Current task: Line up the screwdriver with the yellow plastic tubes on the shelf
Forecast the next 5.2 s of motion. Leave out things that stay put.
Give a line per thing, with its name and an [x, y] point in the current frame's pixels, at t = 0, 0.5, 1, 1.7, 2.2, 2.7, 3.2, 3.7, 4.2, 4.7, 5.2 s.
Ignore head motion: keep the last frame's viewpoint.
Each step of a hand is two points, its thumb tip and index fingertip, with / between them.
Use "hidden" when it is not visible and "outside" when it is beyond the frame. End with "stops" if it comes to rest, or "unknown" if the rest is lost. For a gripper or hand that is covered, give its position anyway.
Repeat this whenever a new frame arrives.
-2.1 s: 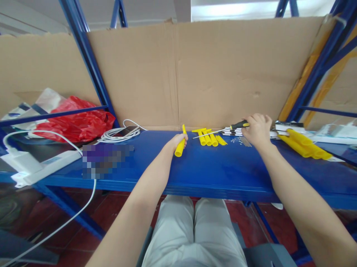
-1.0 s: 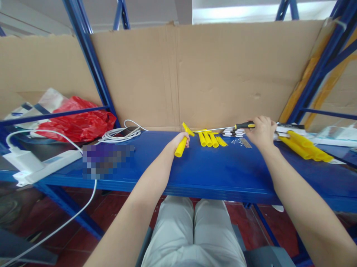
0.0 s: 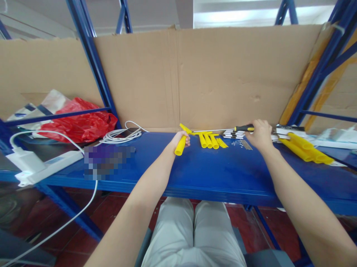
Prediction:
black and yellow screwdriver: [229, 130] [230, 134] [228, 135] stops
left hand: [189, 136]/[187, 133] [192, 141]/[192, 138] stops
right hand: [246, 130]/[244, 126] [248, 132]/[247, 128] [244, 137]/[241, 132] [242, 140]/[240, 137] [241, 139]/[242, 136] [240, 141]/[240, 138] [240, 141]/[242, 135] [241, 140]/[243, 135] [241, 141]/[245, 134] [241, 141]/[244, 135] [241, 140]/[242, 137]

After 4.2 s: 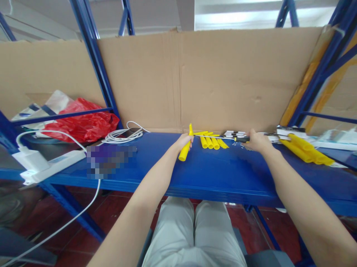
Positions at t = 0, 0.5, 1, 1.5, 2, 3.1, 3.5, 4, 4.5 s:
right hand: [242, 142]/[246, 135] [242, 142]/[244, 136] [242, 141]/[242, 138] [241, 142]/[244, 140] stops

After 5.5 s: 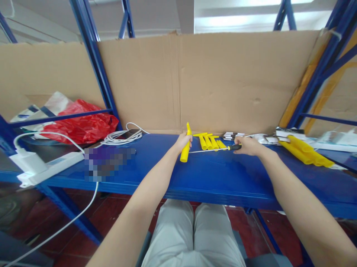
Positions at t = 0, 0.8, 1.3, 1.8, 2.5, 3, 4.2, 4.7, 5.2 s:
black and yellow screwdriver: [222, 149] [207, 155] [206, 154] [206, 154] [206, 154] [206, 154] [206, 154] [206, 154] [211, 151]
yellow T-shaped plastic tube: [186, 147] [201, 152] [204, 154] [205, 155] [200, 152] [216, 147] [193, 146] [187, 151] [187, 151]
left hand: [191, 141]/[192, 137] [207, 147]/[211, 141] [212, 150]/[216, 144] [213, 151]/[217, 145] [207, 145]/[210, 141] [223, 142]/[223, 138] [202, 142]/[201, 133] [193, 147]/[192, 136] [193, 146]/[192, 136]
right hand: [234, 151]/[235, 146] [214, 157]/[215, 152] [217, 140]/[215, 140] [219, 141]/[218, 143] [244, 147]/[243, 149] [244, 145]/[243, 147] [236, 149]/[227, 148] [235, 143]/[231, 142] [227, 154]/[224, 150]

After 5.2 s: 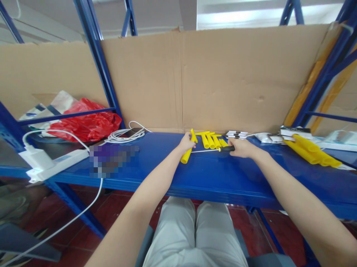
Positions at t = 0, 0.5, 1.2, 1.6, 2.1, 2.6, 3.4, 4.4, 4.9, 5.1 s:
black and yellow screwdriver: [214, 150] [230, 135] [230, 132] [230, 132] [230, 135] [230, 138] stops
right hand: [230, 153]/[226, 149] [249, 132]/[245, 130] [248, 132]/[246, 130] [248, 133]/[245, 130] [245, 135]/[246, 132] [244, 141]/[245, 137] [245, 143]/[244, 138] [245, 142]/[246, 138] stops

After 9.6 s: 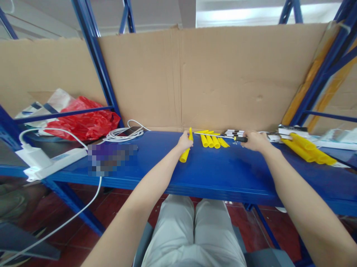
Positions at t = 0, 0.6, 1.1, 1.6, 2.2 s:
black and yellow screwdriver: [228, 137] [228, 138] [225, 144] [210, 152] [210, 154]
yellow T-shaped plastic tube: [187, 148] [187, 148] [186, 144] [201, 142] [209, 141]
left hand: [191, 143]/[191, 134] [191, 143]/[191, 134] [189, 138]/[189, 127] [200, 144]/[208, 133] [205, 146]/[214, 135]
right hand: [241, 141]/[242, 138] [240, 142]/[241, 140] [238, 147]/[240, 144] [217, 153]/[218, 152] [214, 137]/[217, 139]

